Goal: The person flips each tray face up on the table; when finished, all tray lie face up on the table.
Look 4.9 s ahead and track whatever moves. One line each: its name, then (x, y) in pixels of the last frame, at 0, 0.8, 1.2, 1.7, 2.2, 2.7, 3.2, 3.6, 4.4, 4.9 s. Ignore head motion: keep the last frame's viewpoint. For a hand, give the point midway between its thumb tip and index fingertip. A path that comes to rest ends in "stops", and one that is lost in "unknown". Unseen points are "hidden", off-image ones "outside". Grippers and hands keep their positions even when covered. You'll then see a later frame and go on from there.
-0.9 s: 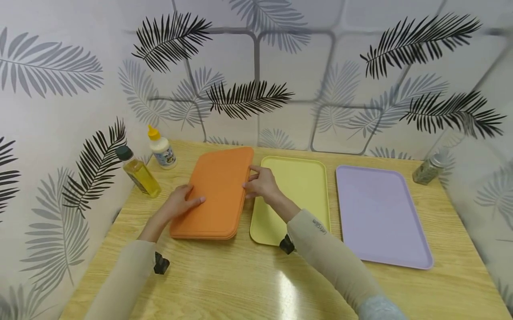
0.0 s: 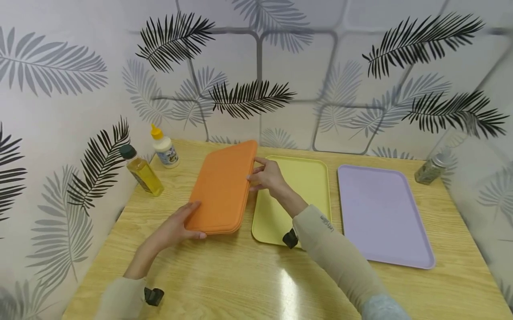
orange tray: (223, 188) (224, 187) (223, 186) (220, 185) (217, 188) (219, 187) (214, 185) (204, 188) (204, 192) (213, 199)
left hand: (208, 213) (212, 218) (213, 219) (213, 220) (213, 215) (208, 212) (193, 208) (173, 203) (166, 202) (176, 197)
right hand: (252, 167) (250, 161) (244, 155) (233, 151) (225, 150) (229, 152) (237, 192) (240, 194) (245, 195) (254, 198)

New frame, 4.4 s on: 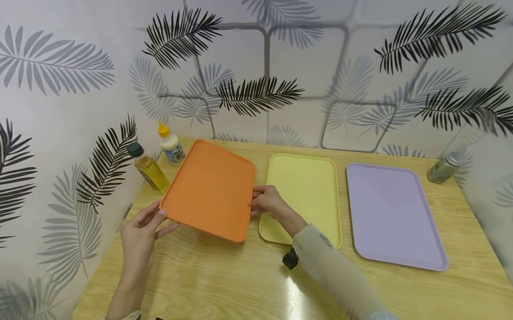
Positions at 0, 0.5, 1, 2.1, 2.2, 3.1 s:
orange tray: (211, 190) (219, 198) (221, 210) (224, 198) (222, 197) (218, 192)
left hand: (173, 200) (183, 195) (190, 199) (198, 190) (197, 188) (193, 183)
right hand: (252, 194) (261, 197) (264, 201) (260, 190) (259, 188) (255, 189)

